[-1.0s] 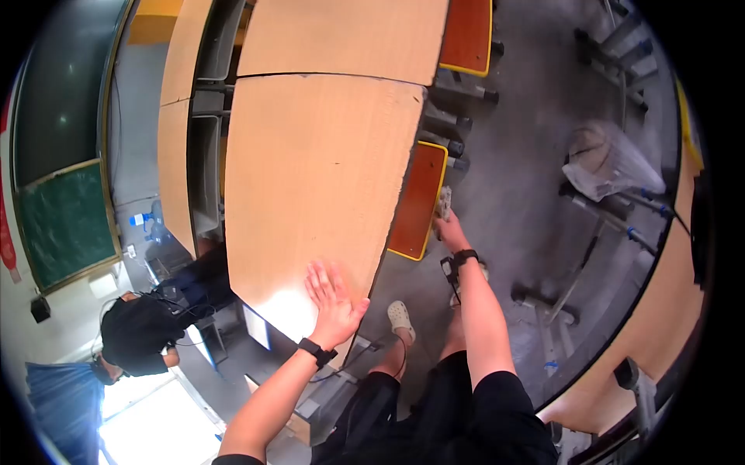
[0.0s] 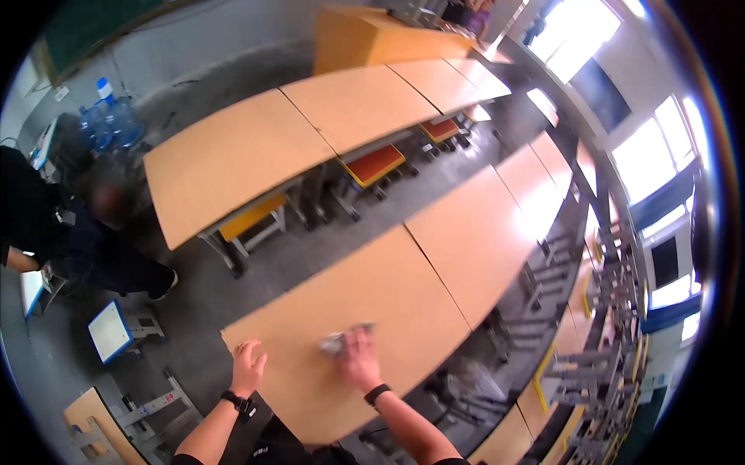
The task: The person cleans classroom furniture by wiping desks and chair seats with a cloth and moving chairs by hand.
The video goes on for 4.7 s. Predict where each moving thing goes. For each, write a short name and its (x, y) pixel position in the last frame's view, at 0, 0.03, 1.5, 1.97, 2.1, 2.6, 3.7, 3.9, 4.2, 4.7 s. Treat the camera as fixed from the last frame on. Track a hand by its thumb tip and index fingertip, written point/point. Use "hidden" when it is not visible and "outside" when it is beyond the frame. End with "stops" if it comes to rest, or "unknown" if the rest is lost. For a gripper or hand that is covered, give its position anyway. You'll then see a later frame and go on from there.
gray cleaning cloth: (338, 342) (349, 325) outside hidden hidden hidden outside outside outside outside
right hand: (343, 355)/(353, 332) (348, 340)/(359, 317) outside unknown

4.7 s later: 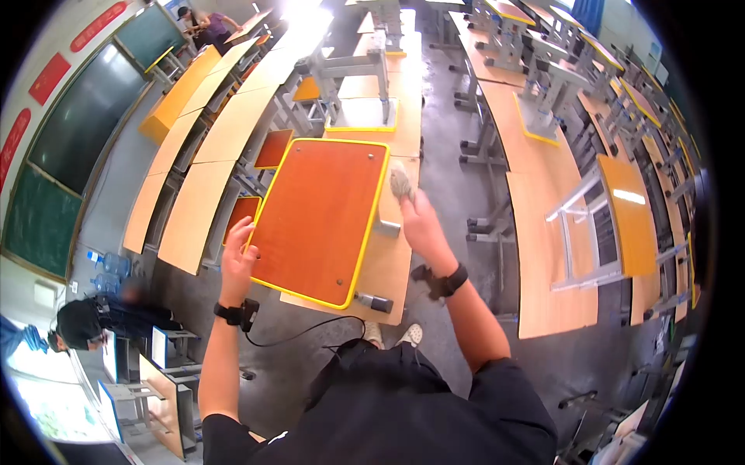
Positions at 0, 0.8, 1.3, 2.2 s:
gray cleaning cloth: (400, 183) (521, 241) (540, 214) (478, 239)
red-brown stool with yellow trim: (319, 221) (434, 247) (480, 225) (452, 244)
left hand: (256, 247)/(257, 228) (363, 262)/(373, 249) (448, 226)/(452, 223) (401, 260)/(383, 238)
right hand: (392, 207)/(387, 199) (492, 261)/(482, 249) (528, 224)/(518, 222) (464, 245)/(462, 245)

